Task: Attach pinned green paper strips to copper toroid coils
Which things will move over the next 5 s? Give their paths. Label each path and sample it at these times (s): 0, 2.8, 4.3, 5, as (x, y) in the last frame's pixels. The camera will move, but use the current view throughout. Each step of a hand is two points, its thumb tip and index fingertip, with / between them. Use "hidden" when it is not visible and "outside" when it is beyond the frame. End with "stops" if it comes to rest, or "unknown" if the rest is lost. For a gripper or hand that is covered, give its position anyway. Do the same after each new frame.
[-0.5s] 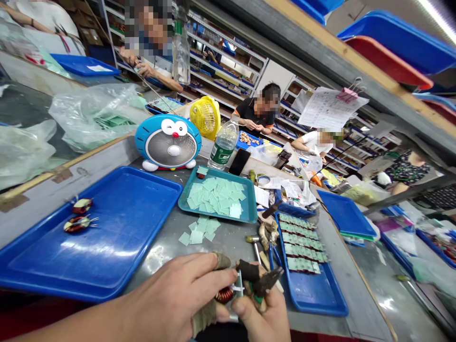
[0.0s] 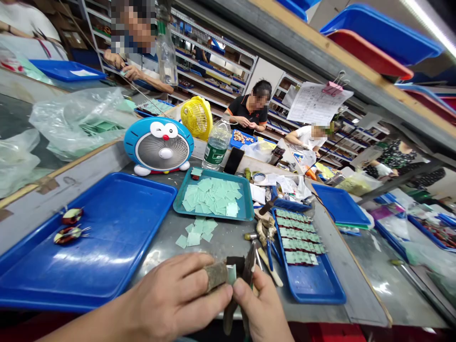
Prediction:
copper toroid coil with green base: (228, 277) (221, 305) (206, 295) (198, 294)
flat-nose pliers with taped handles: (248, 271) (263, 303) (235, 312) (222, 305)
left hand: (209, 306)/(232, 292) (220, 327)/(230, 305) (213, 290)/(212, 310) (201, 286)/(201, 312)
right hand: (236, 290)/(228, 268) (232, 323)/(234, 285) (207, 325)/(209, 294) (197, 320)/(200, 282)

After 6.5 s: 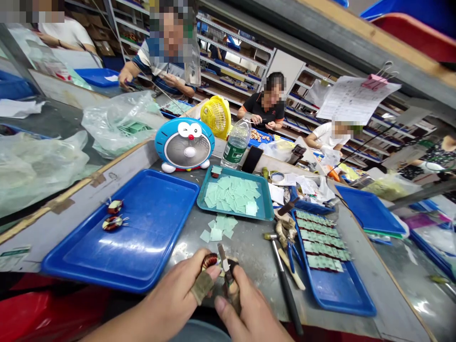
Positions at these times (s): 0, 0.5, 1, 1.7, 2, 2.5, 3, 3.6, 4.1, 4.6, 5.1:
copper toroid coil with green base: (212, 263) (210, 266) (208, 260) (207, 253) (206, 252) (198, 249) (209, 261) (213, 265) (211, 268) (210, 262) (209, 266)
flat-nose pliers with taped handles: (227, 271) (229, 273) (224, 270) (222, 262) (221, 258) (248, 263) (233, 267) (230, 271) (230, 273) (226, 272) (224, 278)
left hand: (223, 267)/(214, 279) (219, 271)/(213, 286) (216, 260)/(208, 276) (213, 253)/(205, 269) (211, 251)/(203, 267) (206, 255)/(205, 235) (213, 270)/(209, 251) (222, 277)/(217, 281) (218, 270)/(214, 288) (217, 265)/(211, 282) (216, 272)/(210, 286)
right hand: (222, 306)/(225, 270) (220, 325)/(218, 304) (219, 309)/(218, 274) (213, 304)/(211, 276) (222, 285)/(218, 264) (236, 283)/(241, 260) (223, 297)/(228, 264) (220, 302)/(220, 279) (223, 326)/(217, 302) (217, 315)/(212, 283) (218, 320)/(215, 287)

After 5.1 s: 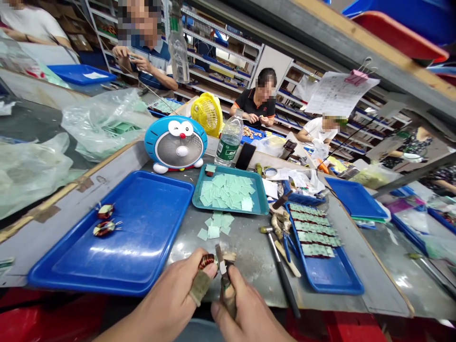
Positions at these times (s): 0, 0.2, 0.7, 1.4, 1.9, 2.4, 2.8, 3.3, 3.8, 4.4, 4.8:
copper toroid coil with green base: (208, 262) (207, 265) (205, 268) (202, 262) (200, 261) (197, 251) (198, 258) (204, 274) (206, 279) (206, 228) (205, 228)
flat-nose pliers with taped handles: (224, 273) (223, 275) (225, 276) (219, 271) (219, 270) (251, 254) (233, 264) (232, 281) (235, 276) (246, 258) (253, 264)
left hand: (216, 267)/(210, 281) (213, 276)/(208, 283) (211, 276)/(208, 287) (209, 266)/(201, 285) (209, 267)/(203, 282) (199, 247)/(202, 259) (192, 245)/(205, 268) (200, 262)/(209, 284) (203, 265)/(212, 288) (202, 225)/(214, 226) (201, 223)/(216, 231)
right hand: (220, 312)/(215, 282) (215, 315)/(213, 280) (216, 332)/(218, 315) (219, 307)/(212, 288) (219, 300)/(213, 280) (237, 272)/(239, 256) (235, 282)/(230, 265) (246, 290)/(231, 275) (247, 281)/(236, 266) (239, 271)/(245, 257) (243, 276)/(249, 262)

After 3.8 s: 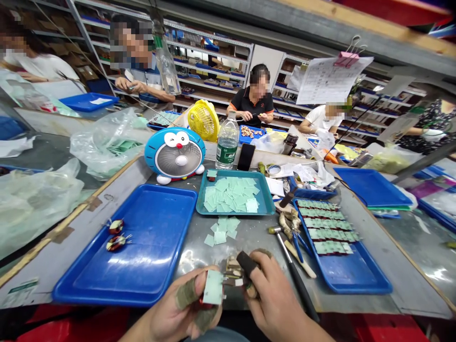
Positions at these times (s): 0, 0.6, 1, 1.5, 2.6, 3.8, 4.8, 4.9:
copper toroid coil with green base: (208, 289) (205, 236) (202, 237) (216, 243) (212, 259) (205, 264) (211, 243) (208, 241)
flat-nose pliers with taped handles: (241, 282) (254, 261) (262, 267) (250, 266) (242, 263) (250, 269) (258, 239) (256, 240)
left hand: (204, 275)/(215, 298) (201, 234)/(213, 234) (199, 232)/(213, 239) (217, 249)/(220, 231) (216, 265)/(223, 262) (203, 274)/(221, 278) (204, 243)/(223, 249) (202, 239)/(220, 243)
right hand: (254, 287)/(241, 272) (247, 276)/(254, 260) (252, 281)/(258, 265) (245, 293)/(249, 264) (260, 280)/(249, 268) (248, 301)/(243, 283) (242, 256)/(240, 246) (243, 258)/(242, 248)

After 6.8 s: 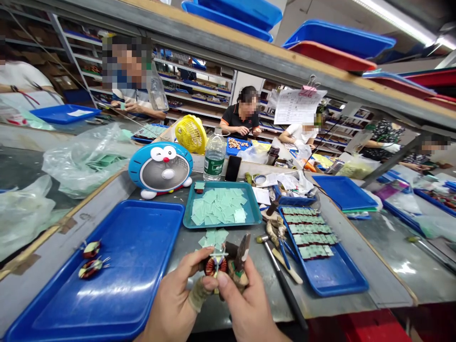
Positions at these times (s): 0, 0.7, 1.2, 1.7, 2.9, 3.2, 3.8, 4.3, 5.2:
copper toroid coil with green base: (217, 265) (216, 265) (202, 263) (193, 270) (204, 266) (195, 268) (225, 278) stops
flat-nose pliers with taped handles: (242, 256) (238, 261) (233, 259) (230, 263) (247, 253) (245, 276) (243, 284) (250, 266) (237, 288)
left hand: (211, 278)/(211, 250) (211, 273)/(211, 247) (210, 268)/(206, 251) (201, 276)/(203, 259) (206, 269)/(209, 255) (187, 262)/(204, 238) (219, 270)/(219, 243) (227, 287)/(232, 274) (226, 284)/(230, 267)
right hand: (220, 275)/(221, 251) (221, 274)/(219, 255) (246, 268)/(239, 264) (244, 270)/(237, 265) (246, 270)/(244, 264) (233, 294)/(233, 276) (227, 300)/(236, 262) (242, 279)/(240, 266) (244, 288)/(235, 277)

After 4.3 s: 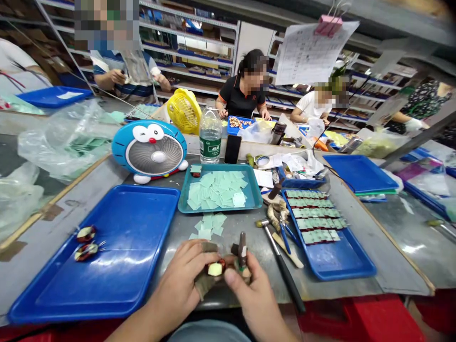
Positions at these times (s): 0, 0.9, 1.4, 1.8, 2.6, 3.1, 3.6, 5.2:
copper toroid coil with green base: (217, 268) (220, 262) (220, 261) (222, 258) (222, 254) (220, 256) (222, 255) (213, 259)
flat-nose pliers with taped handles: (242, 255) (230, 274) (230, 268) (276, 259) (274, 318) (263, 321) (269, 324) hidden
small mallet with black handle: (281, 260) (281, 260) (281, 260) (281, 260) (260, 327) (253, 326) (262, 314) hidden
left hand: (216, 276)/(222, 264) (220, 268)/(224, 252) (222, 269)/(225, 249) (226, 273)/(225, 245) (231, 262)/(228, 254) (231, 263)/(228, 255) (225, 269)/(224, 246) (205, 258)/(216, 247)
right hand: (232, 270)/(232, 254) (238, 273)/(228, 264) (239, 262)/(233, 259) (280, 265)/(277, 258) (261, 324)/(259, 310) (255, 331)/(252, 306) outside/(264, 341) unknown

